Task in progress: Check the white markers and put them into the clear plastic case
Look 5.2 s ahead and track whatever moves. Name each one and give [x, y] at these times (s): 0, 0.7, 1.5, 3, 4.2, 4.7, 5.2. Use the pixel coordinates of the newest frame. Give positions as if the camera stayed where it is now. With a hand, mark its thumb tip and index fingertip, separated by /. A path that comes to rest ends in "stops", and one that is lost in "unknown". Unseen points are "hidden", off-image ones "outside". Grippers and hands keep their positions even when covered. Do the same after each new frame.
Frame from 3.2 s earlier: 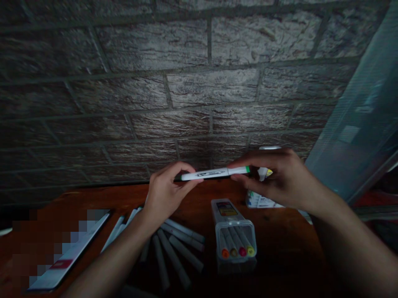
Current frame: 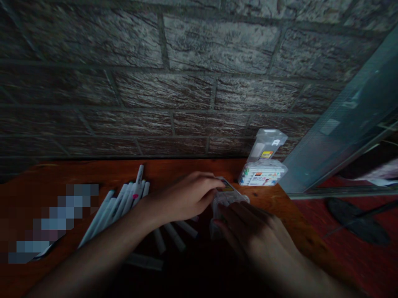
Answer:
white marker with turquoise ends: hidden hidden hidden [189, 184] [210, 174] [213, 176] [214, 176]
left hand: [216, 191]/[230, 193] [216, 192]/[230, 193] [210, 186]/[227, 185] [191, 187]/[197, 181] [189, 179]/[193, 169] [193, 177]/[198, 173] [197, 180]/[197, 172]
right hand: [222, 219]/[223, 222] [234, 222]/[227, 229] [242, 190]/[245, 204] [242, 169]/[237, 176] [236, 172]/[232, 168] [234, 177]/[233, 169] [233, 176]/[232, 171]

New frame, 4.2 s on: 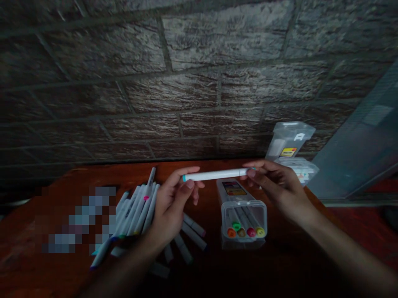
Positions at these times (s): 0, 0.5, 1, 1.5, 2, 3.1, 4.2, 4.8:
white marker with turquoise ends: [216, 175] [220, 177] [222, 176] [223, 183] [223, 184] [224, 182] [222, 175] [223, 173]
left hand: [193, 180]/[198, 169] [197, 177]/[204, 173] [202, 181]/[203, 173] [207, 184]/[204, 182] [209, 186]/[205, 183] [206, 183]/[206, 178] [192, 176]/[200, 169] [189, 175]/[200, 169]
right hand: [248, 172]/[243, 168] [246, 177]/[243, 169] [244, 177]/[242, 170] [239, 184]/[240, 177] [239, 185]/[242, 179] [241, 182]/[242, 176] [254, 170]/[247, 165] [257, 166]/[247, 162]

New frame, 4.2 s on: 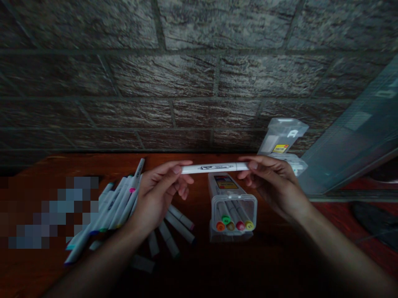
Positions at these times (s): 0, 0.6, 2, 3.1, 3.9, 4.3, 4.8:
white marker with turquoise ends: [215, 168] [215, 166] [217, 175] [214, 168] [215, 168] [216, 175] [217, 176]
left hand: [182, 168]/[191, 161] [179, 167]/[191, 161] [199, 178]/[196, 173] [180, 167]/[189, 161] [189, 170]/[193, 162] [199, 179]/[195, 173] [200, 180]/[195, 174]
right hand: [248, 164]/[241, 159] [251, 160]/[241, 156] [236, 174]/[238, 171] [248, 162]/[239, 159] [244, 166]/[240, 160] [234, 175]/[237, 169] [232, 179]/[236, 169]

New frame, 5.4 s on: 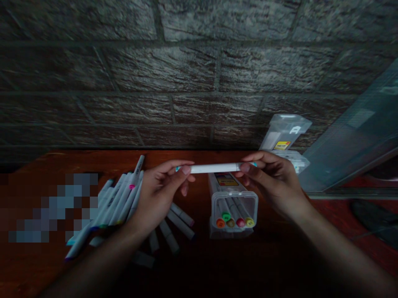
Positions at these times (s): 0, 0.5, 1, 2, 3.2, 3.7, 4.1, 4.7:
left hand: [190, 168]/[194, 162] [181, 164]/[189, 158] [177, 162]/[189, 156] [197, 172]/[192, 165] [196, 173]/[194, 168] [191, 170]/[192, 164] [184, 165]/[190, 160] [177, 163]/[188, 157]
right hand: [241, 166]/[241, 163] [245, 161]/[242, 160] [249, 157]/[241, 155] [236, 172]/[238, 165] [236, 172]/[238, 167] [240, 168]/[241, 163] [247, 162]/[242, 158] [250, 158]/[241, 154]

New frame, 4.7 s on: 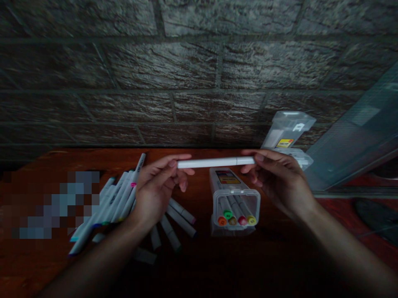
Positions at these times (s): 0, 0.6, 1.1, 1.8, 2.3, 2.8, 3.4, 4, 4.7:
white marker with turquoise ends: [216, 162] [215, 162] [218, 168] [218, 168] [216, 163] [216, 161] [217, 161] [218, 162] [219, 171]
left hand: [179, 161]/[190, 154] [183, 161]/[190, 154] [200, 171]/[197, 166] [196, 168]/[196, 162] [187, 161]/[193, 157] [179, 160]/[190, 154] [178, 161]/[189, 153] [191, 167]/[193, 156] [205, 178]/[196, 172]
right hand: [253, 156]/[243, 152] [248, 159]/[244, 154] [238, 170]/[243, 165] [240, 168]/[244, 166] [246, 161]/[244, 160] [253, 157]/[244, 152] [255, 156]/[245, 152] [246, 163]/[247, 158] [234, 174]/[244, 166]

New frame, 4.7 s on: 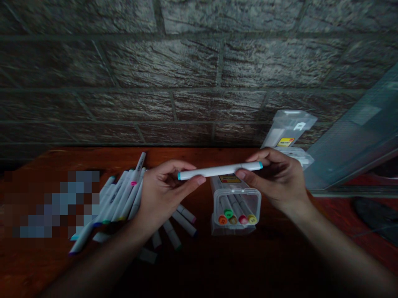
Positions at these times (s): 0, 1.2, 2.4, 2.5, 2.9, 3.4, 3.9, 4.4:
white marker with turquoise ends: [220, 171] [218, 161] [218, 159] [218, 160] [219, 164] [219, 171] [219, 166] [217, 162]
left hand: [205, 177]/[197, 171] [186, 161]/[192, 154] [180, 158]/[190, 152] [182, 159]/[190, 152] [194, 167]/[194, 160] [204, 174]/[194, 169] [195, 168]/[194, 162] [185, 160]/[191, 155]
right hand: [235, 173]/[245, 165] [249, 159]/[244, 153] [256, 154]/[245, 151] [253, 156]/[246, 152] [243, 165]/[245, 160] [233, 174]/[245, 166] [240, 168]/[246, 164] [248, 160]/[244, 155]

